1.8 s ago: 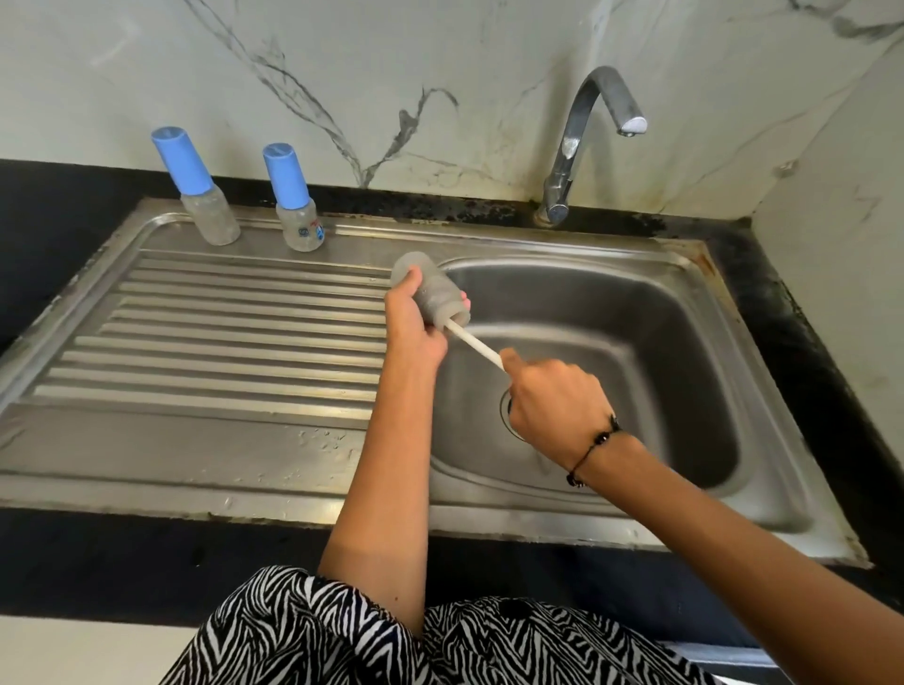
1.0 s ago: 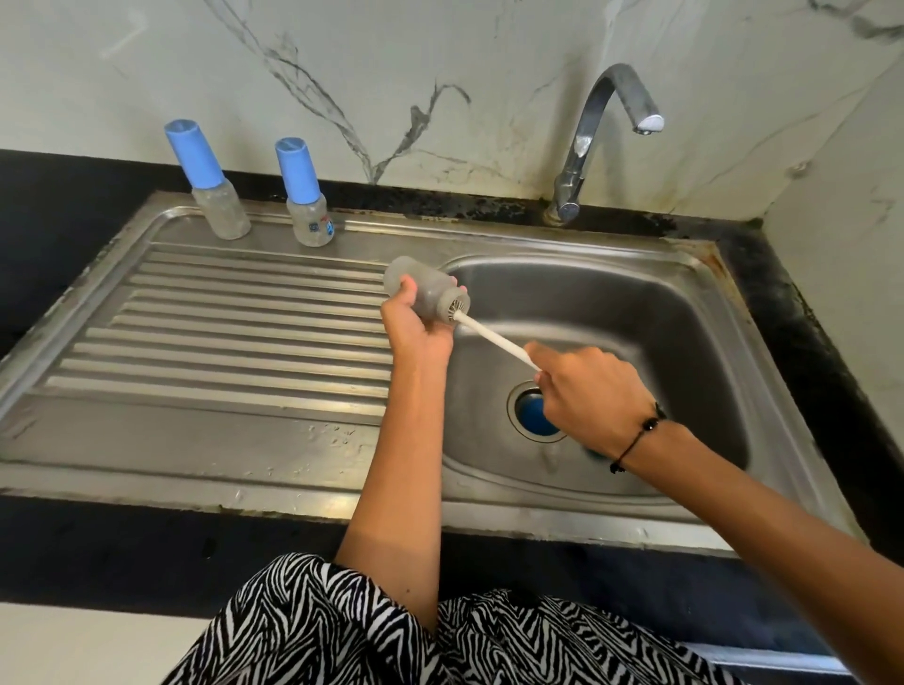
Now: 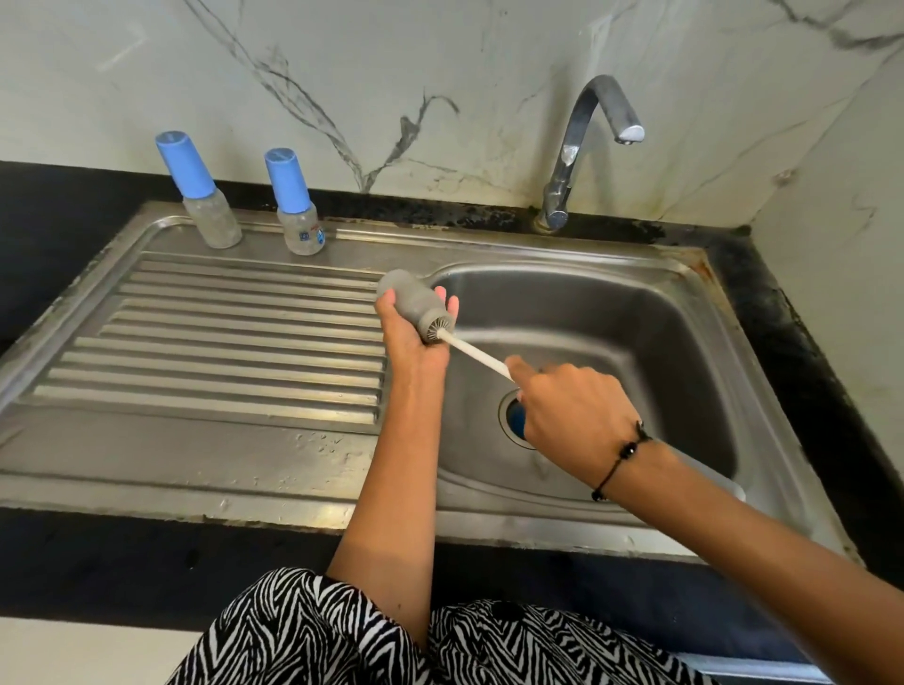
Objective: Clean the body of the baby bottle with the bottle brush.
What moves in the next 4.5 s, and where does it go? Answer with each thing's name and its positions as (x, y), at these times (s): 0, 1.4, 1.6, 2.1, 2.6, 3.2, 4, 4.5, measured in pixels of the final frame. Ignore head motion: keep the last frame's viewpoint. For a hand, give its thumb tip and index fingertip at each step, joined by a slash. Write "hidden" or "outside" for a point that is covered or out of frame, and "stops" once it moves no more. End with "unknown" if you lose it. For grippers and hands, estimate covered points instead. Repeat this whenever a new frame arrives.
translucent baby bottle body: (414, 302) (425, 274) (405, 276) (407, 290) (426, 276) (422, 283) (419, 281) (412, 297)
white and grey bottle brush: (544, 391) (518, 345) (521, 369) (551, 390) (510, 364) (521, 351) (519, 363) (524, 384)
left hand: (400, 280)/(416, 286) (438, 254)/(444, 270) (423, 253)/(427, 267) (419, 269)/(422, 280) (432, 261)/(449, 265) (440, 259)/(426, 275) (418, 257)/(448, 271) (393, 268)/(428, 280)
right hand: (523, 381)/(506, 347) (511, 335)/(497, 316) (507, 352)/(492, 330) (533, 370)/(514, 339) (499, 351)/(490, 324) (514, 347)/(497, 316) (498, 350)/(493, 349) (511, 375)/(496, 370)

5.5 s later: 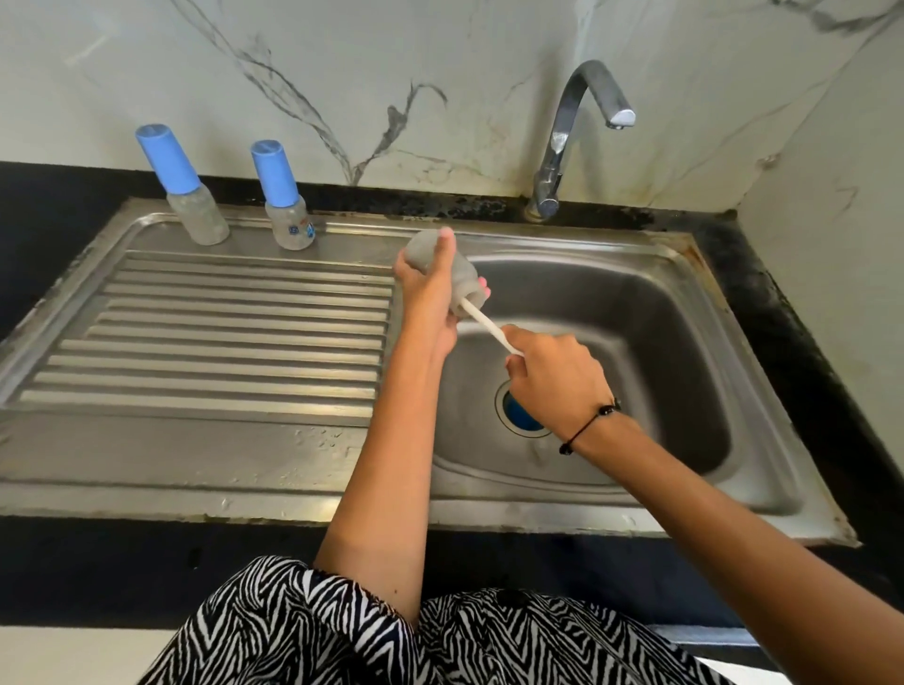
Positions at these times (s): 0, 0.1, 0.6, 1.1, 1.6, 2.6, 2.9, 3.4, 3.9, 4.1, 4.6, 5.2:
translucent baby bottle body: (445, 270) (428, 273) (427, 294) (452, 285) (420, 291) (414, 292) (424, 296) (488, 284) (475, 271) (445, 300) (456, 300) (444, 273)
white and grey bottle brush: (525, 362) (522, 370) (522, 381) (537, 357) (536, 382) (525, 368) (568, 375) (595, 358) (574, 372) (569, 411) (622, 413) (580, 366)
left hand: (443, 238)/(427, 245) (435, 245)/(414, 255) (419, 268)/(426, 276) (438, 270)/(428, 271) (415, 260)/(413, 270) (402, 268)/(410, 274) (412, 270)/(428, 275) (494, 264)/(459, 280) (496, 251)/(430, 257) (467, 286)/(402, 283) (473, 284)/(416, 282) (462, 251)/(435, 264)
right hand: (516, 351)/(503, 338) (513, 362)/(501, 353) (513, 372)/(507, 376) (529, 349)/(520, 357) (521, 370)/(507, 353) (514, 361)/(519, 384) (547, 361)/(531, 332) (581, 342)/(561, 295) (563, 363)/(546, 298) (562, 408)/(529, 370) (610, 396)/(577, 342) (579, 359)/(560, 306)

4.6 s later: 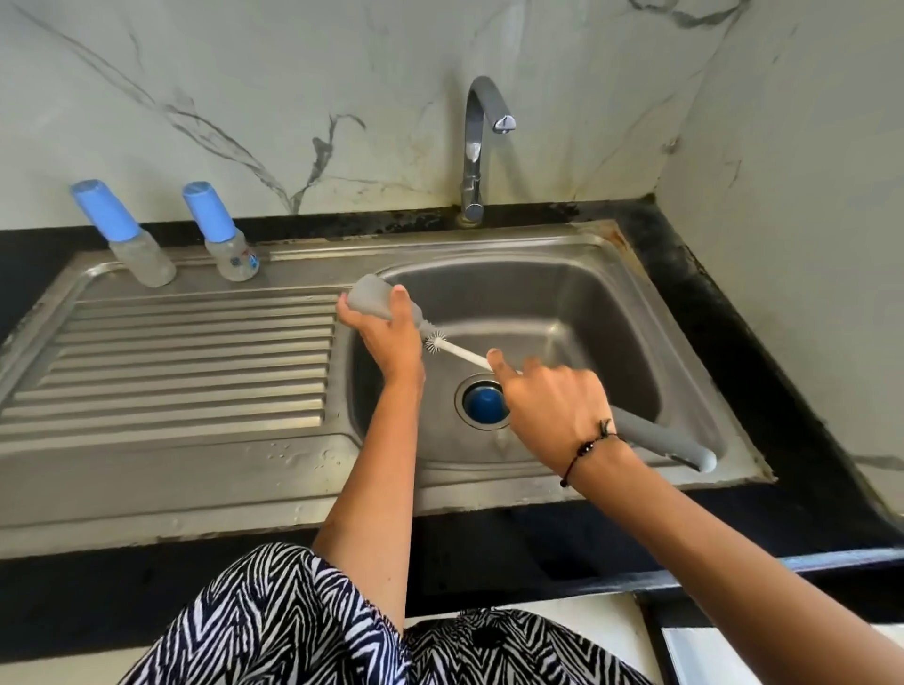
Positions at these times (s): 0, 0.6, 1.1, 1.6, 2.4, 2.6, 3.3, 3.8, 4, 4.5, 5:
translucent baby bottle body: (386, 305) (377, 285) (345, 294) (341, 285) (321, 288) (345, 266) (345, 259) (347, 273) (343, 275) (362, 269) (378, 260)
white and grey bottle brush: (534, 386) (498, 349) (456, 364) (457, 333) (457, 363) (464, 332) (461, 322) (458, 329) (459, 348) (482, 337) (485, 344)
left hand: (397, 288)/(347, 294) (388, 260)/(369, 276) (355, 274)/(329, 287) (359, 266)/(329, 284) (357, 287)/(320, 291) (378, 273)/(352, 267) (370, 268)/(361, 260) (377, 278)/(376, 269) (387, 278)/(369, 277) (405, 286)/(401, 272) (409, 271)/(415, 267)
right hand: (521, 371)/(488, 326) (495, 342)/(475, 297) (458, 362)/(438, 314) (440, 323)/(424, 311) (446, 354)/(425, 333) (448, 324)/(436, 317) (448, 313)/(436, 301) (444, 320)/(434, 304) (447, 335)/(431, 308) (468, 330)/(456, 302) (480, 333)/(464, 295)

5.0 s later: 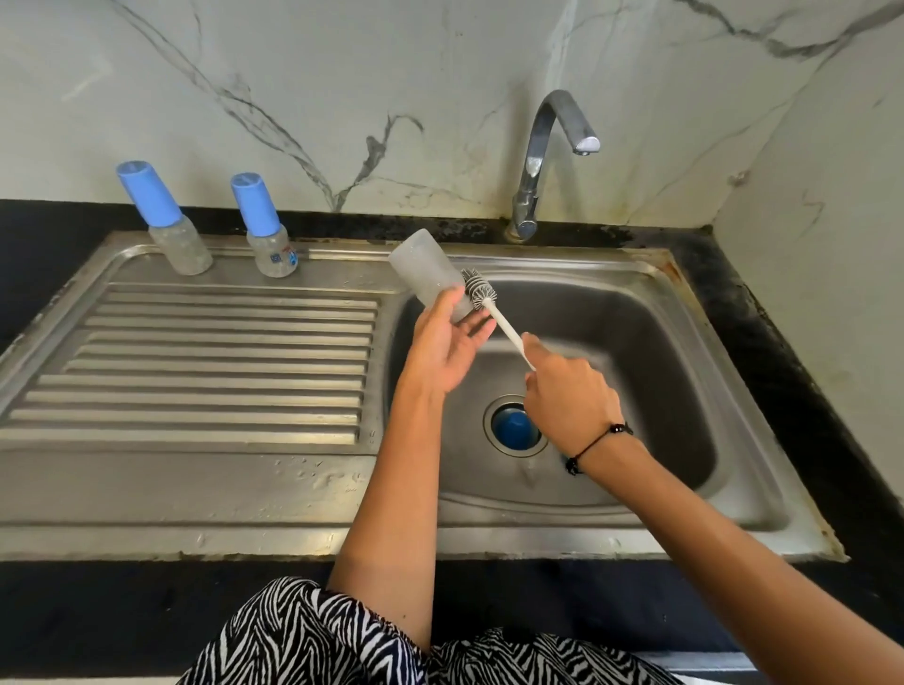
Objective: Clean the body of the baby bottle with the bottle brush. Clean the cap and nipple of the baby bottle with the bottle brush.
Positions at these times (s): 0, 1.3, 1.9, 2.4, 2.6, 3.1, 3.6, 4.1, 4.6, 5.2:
translucent baby bottle body: (429, 273) (439, 416) (502, 440) stops
white and grey bottle brush: (544, 379) (556, 407) (602, 405) (614, 409) (614, 408) (588, 391) (547, 393) (570, 389) (560, 415) (568, 411)
blue screw ring cap: (577, 452) (577, 452) (577, 452) (586, 452) (578, 421) (472, 338) (448, 313) (471, 321) (450, 360) (467, 345)
left hand: (464, 289)/(470, 285) (455, 429)/(415, 409) (530, 420)/(520, 405) (585, 445)/(581, 421) (585, 416)/(574, 403) (467, 318)/(477, 328) (441, 303)/(468, 306) (470, 308)/(478, 316) (405, 331)/(461, 312) (419, 326)/(485, 296)
right hand: (541, 367)/(524, 322) (551, 399)/(531, 392) (593, 398)/(576, 383) (605, 398)/(593, 383) (602, 396)/(588, 382) (575, 383)/(547, 356) (528, 369)/(503, 372) (551, 377)/(556, 386) (534, 395)/(560, 424) (546, 389)/(578, 438)

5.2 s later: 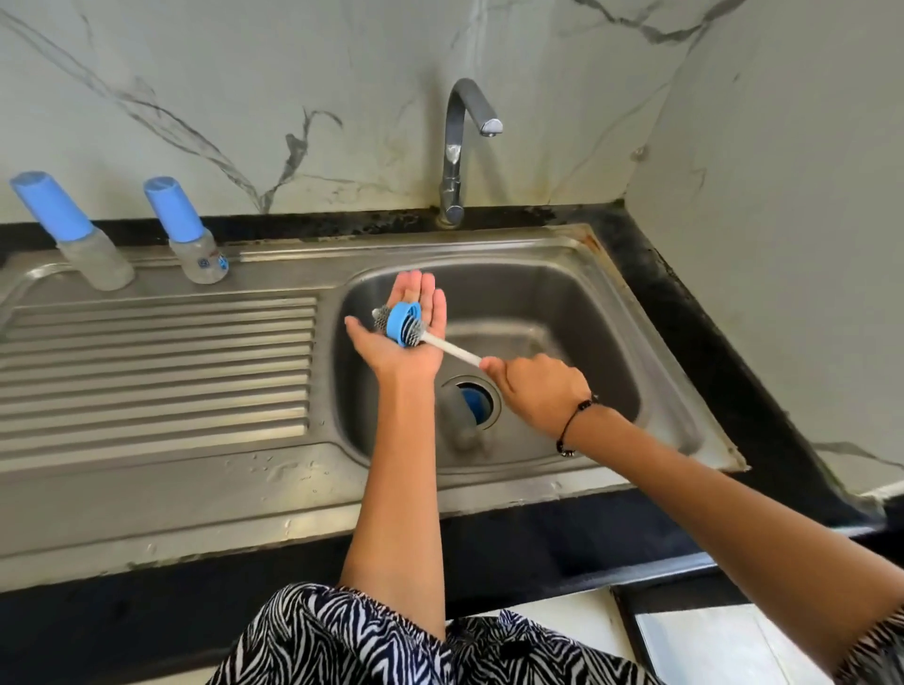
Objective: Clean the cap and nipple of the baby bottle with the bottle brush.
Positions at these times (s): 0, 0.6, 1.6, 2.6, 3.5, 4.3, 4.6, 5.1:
white and grey bottle brush: (501, 373) (492, 344) (494, 330) (495, 354) (504, 341) (518, 349) (539, 370) (518, 379)
blue screw ring cap: (403, 323) (398, 299) (415, 284) (406, 299) (405, 302) (431, 317) (409, 358) (416, 402)
left hand: (355, 312)/(415, 276) (348, 289)/(399, 258) (376, 280)/(409, 284) (388, 273)/(407, 283) (394, 288)/(411, 294) (425, 311)/(428, 315) (409, 331)/(405, 347) (423, 381)/(403, 387)
right hand: (479, 355)/(514, 396) (473, 323)/(506, 360) (473, 315)/(489, 333) (462, 333)/(481, 354) (483, 331)/(481, 329) (507, 363)/(508, 367) (523, 358)/(518, 359) (501, 370)/(505, 371)

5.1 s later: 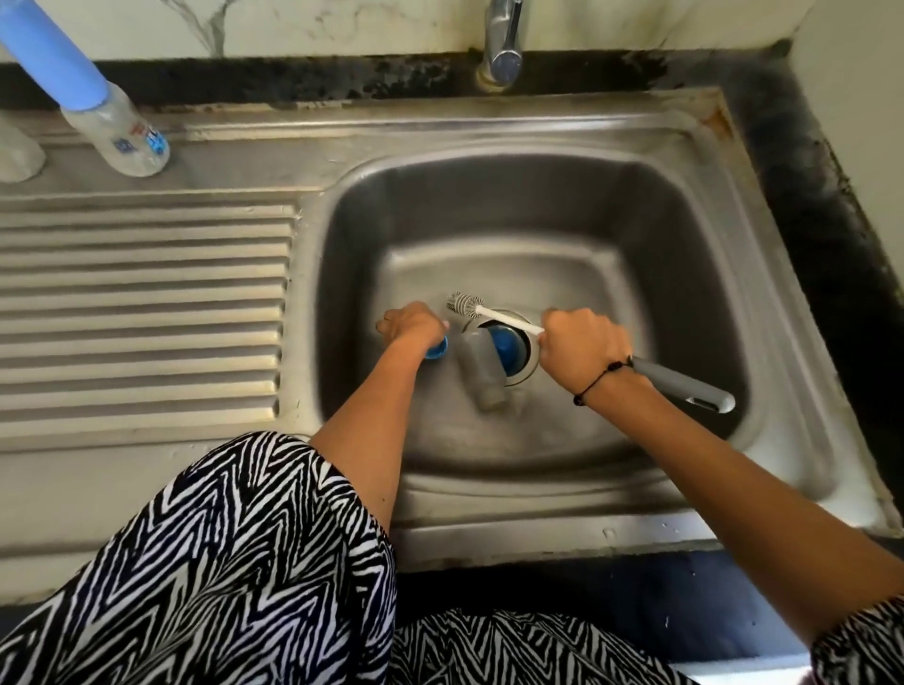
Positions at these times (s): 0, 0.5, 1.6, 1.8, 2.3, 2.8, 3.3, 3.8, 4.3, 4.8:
white and grey bottle brush: (572, 342) (599, 338) (578, 341) (602, 343) (586, 345) (574, 265) (539, 253) (538, 242) (589, 263) (644, 258)
clear bottle nipple: (518, 403) (518, 403) (390, 260) (408, 264) (397, 247) (396, 184) (386, 71) (374, 53) outside outside
left hand: (444, 318)/(419, 321) (495, 331)/(500, 318) (372, 246)/(413, 244) (411, 247)/(422, 254) (408, 232)/(419, 243) (417, 155)/(427, 164) (432, 71)/(433, 30) (416, 61)/(418, 55) outside outside
right hand: (549, 328)/(554, 327) (578, 319)/(583, 321) (547, 313)/(547, 319) (591, 352)/(580, 347) (553, 331)/(553, 339) (546, 239)/(548, 259) (523, 228)/(510, 261) (524, 219)/(521, 222) (579, 199)/(553, 250) (619, 191)/(614, 267)

